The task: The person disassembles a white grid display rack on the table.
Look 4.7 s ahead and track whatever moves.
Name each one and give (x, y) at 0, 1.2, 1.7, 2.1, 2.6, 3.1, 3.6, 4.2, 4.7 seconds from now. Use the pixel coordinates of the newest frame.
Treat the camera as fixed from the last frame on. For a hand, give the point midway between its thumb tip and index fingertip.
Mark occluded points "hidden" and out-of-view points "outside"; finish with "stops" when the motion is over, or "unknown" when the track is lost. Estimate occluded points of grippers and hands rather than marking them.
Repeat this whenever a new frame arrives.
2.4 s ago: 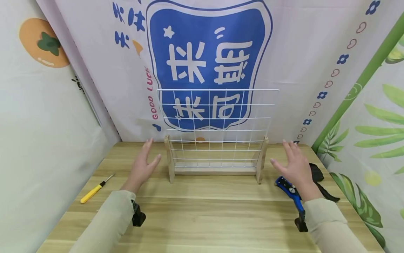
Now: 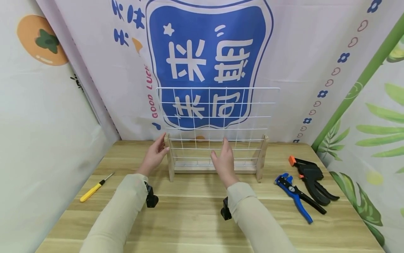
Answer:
white wire grid panel: (217, 130) (216, 129) (216, 130) (216, 132) (216, 134) (214, 137) (212, 140) stops
wooden rack base: (216, 169) (216, 168) (216, 170) (217, 172) (217, 176) (216, 178) (214, 182) stops
left hand: (162, 140) (162, 139) (161, 143) (161, 146) (161, 152) (160, 159) (155, 164) (152, 170) (152, 170)
right hand: (213, 144) (209, 144) (209, 144) (210, 145) (210, 148) (209, 151) (206, 153) stops

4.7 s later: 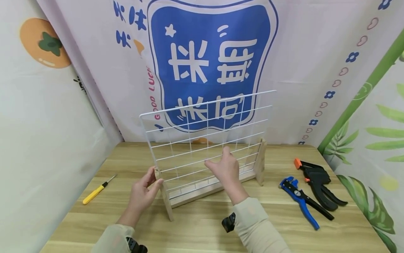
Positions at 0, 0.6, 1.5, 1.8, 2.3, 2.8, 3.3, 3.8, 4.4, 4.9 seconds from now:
white wire grid panel: (213, 143) (213, 143) (211, 142) (212, 141) (212, 140) (211, 136) (211, 134) (211, 131) (210, 127) (210, 123)
right hand: (208, 158) (208, 158) (208, 156) (207, 156) (208, 155) (208, 153) (208, 151) (207, 150) (207, 145) (208, 143)

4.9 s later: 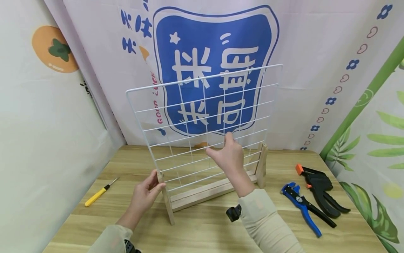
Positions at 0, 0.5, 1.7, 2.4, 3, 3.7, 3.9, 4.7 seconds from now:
white wire grid panel: (212, 127) (211, 124) (210, 120) (209, 117) (209, 115) (207, 115) (207, 114) (207, 111)
right hand: (210, 147) (209, 145) (208, 140) (207, 138) (206, 135) (206, 132) stops

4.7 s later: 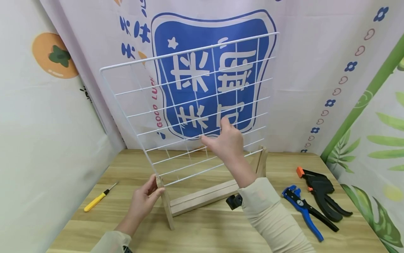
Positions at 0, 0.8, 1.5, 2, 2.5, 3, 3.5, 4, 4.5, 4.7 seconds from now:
white wire grid panel: (205, 114) (203, 115) (226, 134) (230, 151) (239, 160) (243, 161) (242, 162) (240, 169) (237, 173) (236, 175)
wooden rack base: (214, 193) (214, 194) (214, 194) (214, 194) (208, 194) (195, 191) (181, 188) (172, 188) (163, 187) (161, 187)
left hand: (155, 181) (155, 181) (157, 180) (157, 179) (151, 178) (135, 179) (118, 183) (106, 190) (101, 195) (100, 196)
right hand: (205, 134) (203, 131) (223, 149) (228, 163) (234, 172) (237, 175) (235, 175) (235, 172) (232, 174) (231, 175)

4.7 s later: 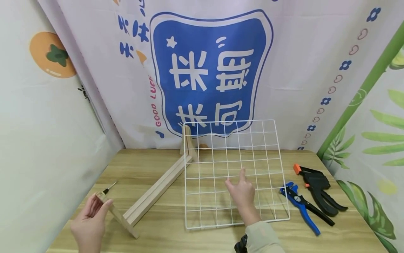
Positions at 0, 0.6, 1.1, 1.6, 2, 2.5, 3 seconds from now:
white wire grid panel: (235, 173) (235, 175) (236, 178) (236, 183) (235, 184) (235, 184) (232, 185)
right hand: (230, 173) (229, 176) (230, 180) (229, 182) (227, 181) stops

